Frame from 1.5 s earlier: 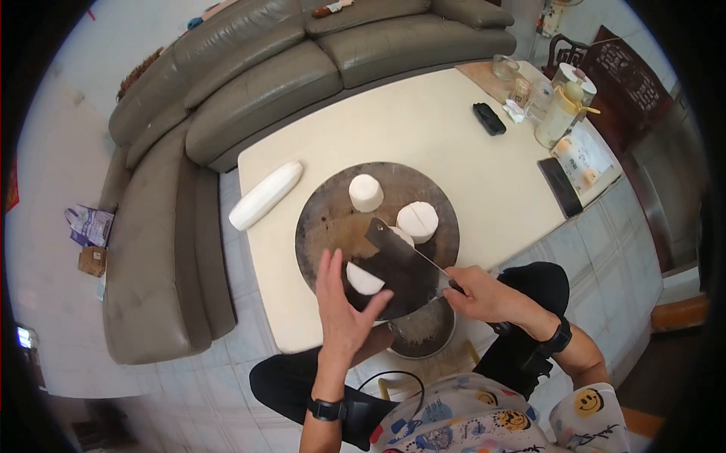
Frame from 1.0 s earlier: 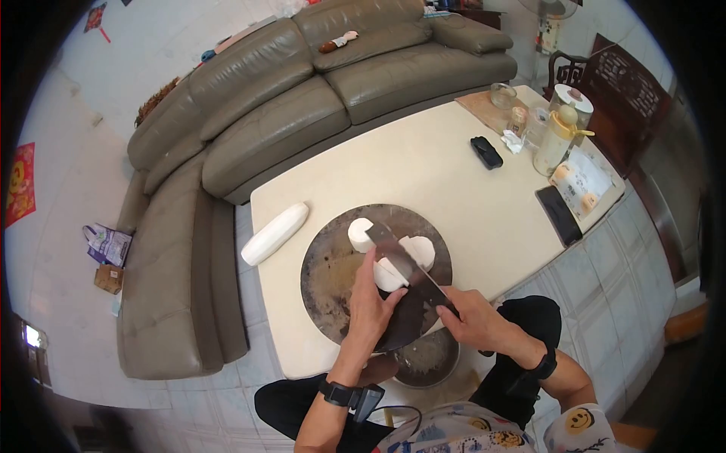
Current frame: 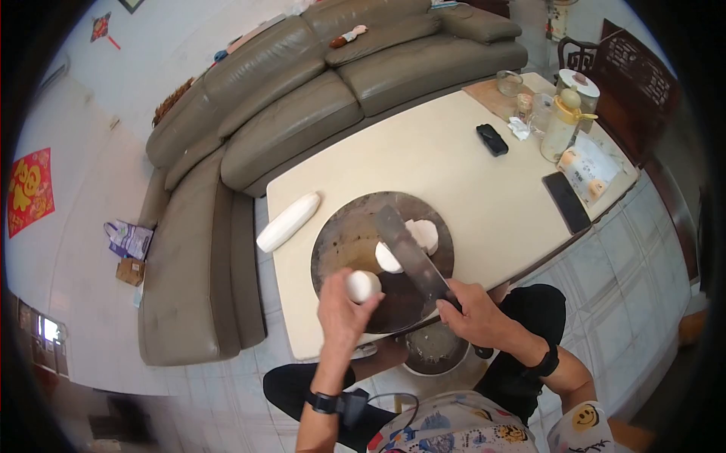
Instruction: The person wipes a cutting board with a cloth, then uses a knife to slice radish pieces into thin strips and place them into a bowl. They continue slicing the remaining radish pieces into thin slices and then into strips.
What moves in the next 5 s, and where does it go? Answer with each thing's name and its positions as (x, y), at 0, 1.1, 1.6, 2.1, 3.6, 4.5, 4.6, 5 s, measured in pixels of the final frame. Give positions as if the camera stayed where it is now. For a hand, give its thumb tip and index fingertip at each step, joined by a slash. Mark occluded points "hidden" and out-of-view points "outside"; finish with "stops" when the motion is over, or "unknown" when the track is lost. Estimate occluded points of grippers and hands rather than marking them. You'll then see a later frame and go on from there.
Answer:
steel cleaver with black handle: (411, 255) (397, 317) (394, 317) (393, 320) (405, 307) (466, 218) (465, 220) (477, 213)
white radish half-round: (387, 259) (387, 259) (387, 259) (387, 259) (387, 259) (384, 238) (371, 231) (365, 226)
white radish half-round: (401, 254) (401, 254) (401, 254) (401, 254) (401, 254) (400, 240) (386, 231) (377, 217)
tapered white radish chunk: (363, 287) (352, 255) stops
left hand: (376, 297)/(349, 273) (376, 236)/(363, 215) (373, 236)/(362, 216) (394, 248)/(385, 229) (399, 231)/(392, 215) (401, 258)/(396, 226) (391, 246)/(382, 216) (390, 244)/(373, 205)
right hand: (440, 305)/(441, 295) (422, 350)/(422, 334) (416, 351)/(418, 333) (424, 350)/(424, 338) (434, 317)/(440, 314) (470, 251)/(469, 259) (470, 255)/(469, 262) (474, 248)/(471, 256)

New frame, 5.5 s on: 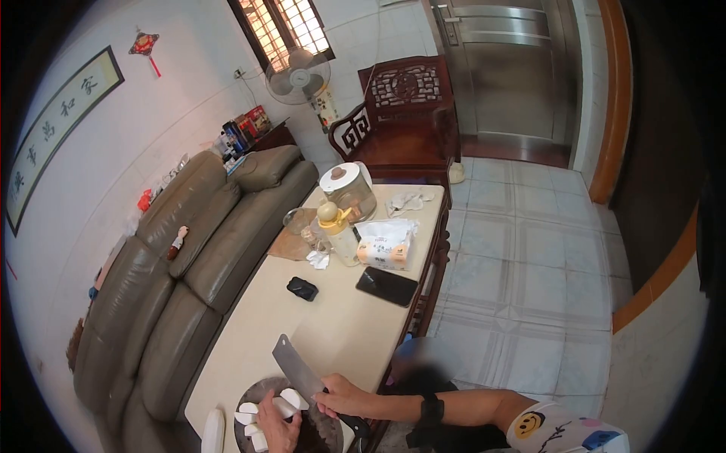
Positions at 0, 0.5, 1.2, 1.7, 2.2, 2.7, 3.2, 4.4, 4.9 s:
steel cleaver with black handle: (301, 373) (301, 374) (300, 372) (303, 372) (301, 375) (296, 401) outside (309, 450) (300, 447)
white radish half piece: (282, 407) hidden hidden outside stops
white radish half piece: (294, 398) (294, 398) (294, 398) (295, 394) (299, 420) outside outside (317, 447) (314, 445)
left hand: (299, 417)/(274, 391) outside/(255, 439) (289, 445)/(264, 420) (294, 413)/(298, 390) (304, 427)/(291, 416) outside outside outside/(311, 451) (324, 452)/(307, 449)
right hand: (314, 396)/(317, 401) (317, 399)/(321, 405) (312, 401)/(316, 406) (320, 397)/(322, 400) (318, 398)/(322, 401) (334, 423)/(323, 419) outside/(330, 450) (357, 451)/(342, 440) outside/(342, 447)

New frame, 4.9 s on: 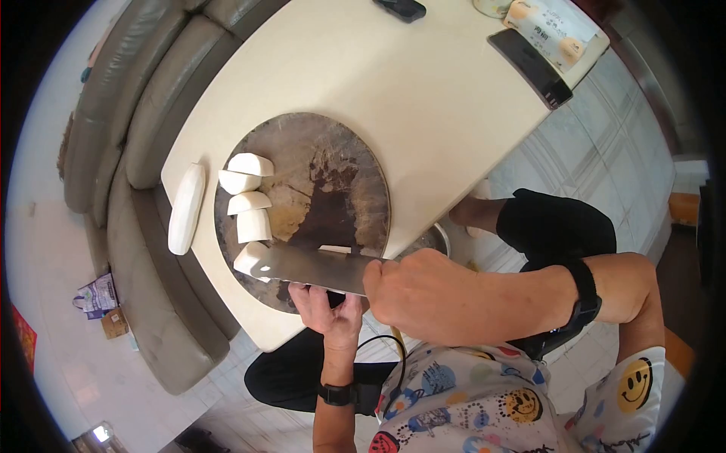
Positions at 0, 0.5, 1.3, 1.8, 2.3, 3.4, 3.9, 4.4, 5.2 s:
steel cleaver with black handle: (323, 270) (330, 262) (345, 277) (342, 274) (335, 278) (346, 226) (348, 285) (320, 266) (342, 285)
white radish half piece: (336, 251) (337, 285) (329, 253) (328, 252) (328, 251) (330, 274) (330, 260) (332, 250) (329, 260)
right hand: (407, 308)/(402, 292) (408, 296)/(400, 279) (442, 309)/(434, 295) (438, 308)/(434, 291) (426, 309)/(419, 291) (423, 275)/(426, 263) (440, 321)/(437, 303) (396, 307)/(390, 286) (435, 319)/(436, 303)

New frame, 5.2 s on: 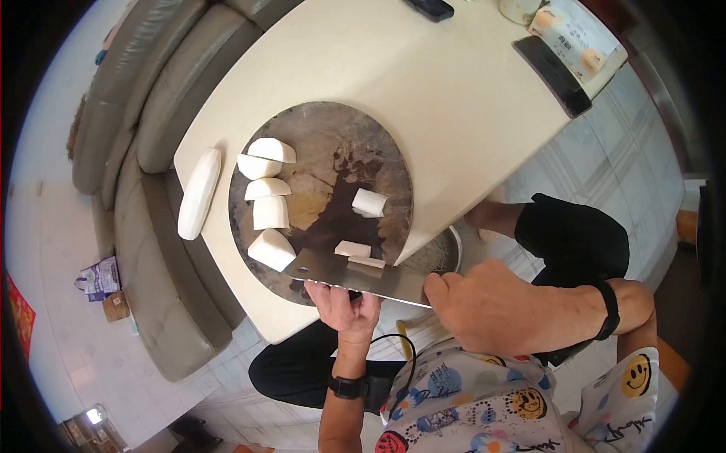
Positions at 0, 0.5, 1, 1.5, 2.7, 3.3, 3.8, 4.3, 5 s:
steel cleaver with black handle: (363, 277) (365, 282) (335, 256) (330, 190) (364, 268) (372, 284) (358, 274) (339, 261) (344, 268)
white radish half piece: (353, 250) (355, 253) (353, 245) (344, 260) (346, 267) (348, 251) (349, 250) (349, 248) (347, 260)
right hand: (455, 316)/(457, 300) (464, 318)/(458, 295) (412, 299)/(410, 279) (399, 220)/(405, 215) (452, 309)/(452, 292) (469, 320)/(463, 301) (451, 314)/(440, 291) (415, 306)/(413, 291) (436, 310)/(436, 295)

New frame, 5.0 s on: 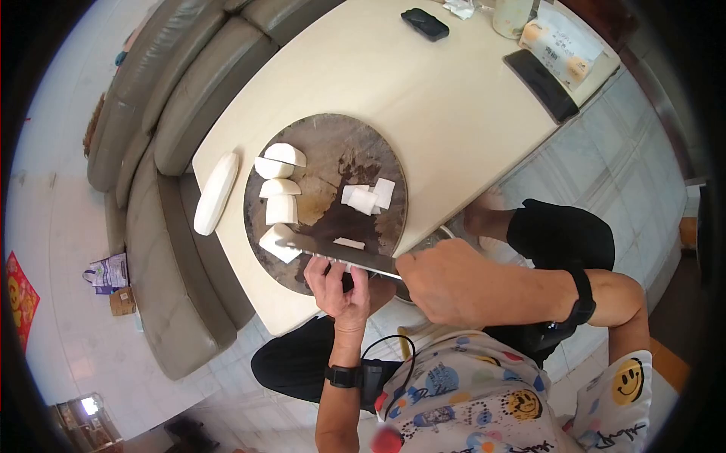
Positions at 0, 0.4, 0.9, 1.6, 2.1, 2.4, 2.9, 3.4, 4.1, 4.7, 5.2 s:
steel cleaver with black handle: (343, 254) (349, 264) (333, 245) (349, 265) (335, 250) (330, 246) (342, 262) (334, 259) (349, 226) (358, 221) (354, 234)
right hand: (424, 295)/(424, 281) (434, 303)/(427, 286) (401, 283)/(398, 279) (431, 301)/(430, 285) (409, 288)/(405, 275) (396, 284)/(395, 272) (422, 299)/(421, 283) (412, 296)/(410, 280) (409, 260)/(413, 254) (416, 245)/(425, 242) (415, 271)/(425, 268)

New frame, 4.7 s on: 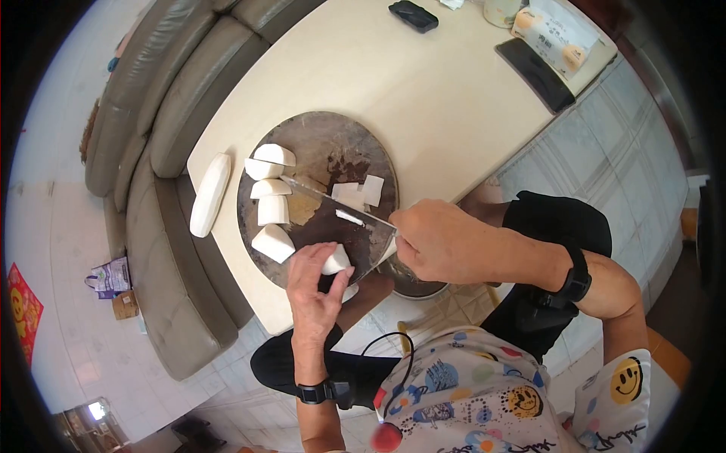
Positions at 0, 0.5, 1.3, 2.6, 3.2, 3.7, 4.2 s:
steel cleaver with black handle: (345, 221) (343, 233) (348, 264) (330, 253) (330, 238) (347, 268) (337, 248)
white radish half piece: (336, 259) (337, 253) (342, 246) (348, 242) (339, 254) (343, 246) (344, 244)
left hand: (347, 273)/(333, 245) (351, 268)/(324, 249) (351, 271)/(336, 263) (352, 267)/(341, 264) (355, 261)/(335, 253) (359, 270)/(335, 259) (356, 268)/(342, 263)
right hand: (405, 244)/(414, 240) (405, 270)/(415, 266) (439, 295)/(435, 280) (410, 289)/(402, 269) (405, 267)/(408, 254) (433, 297)/(428, 280) (413, 288)/(410, 271)

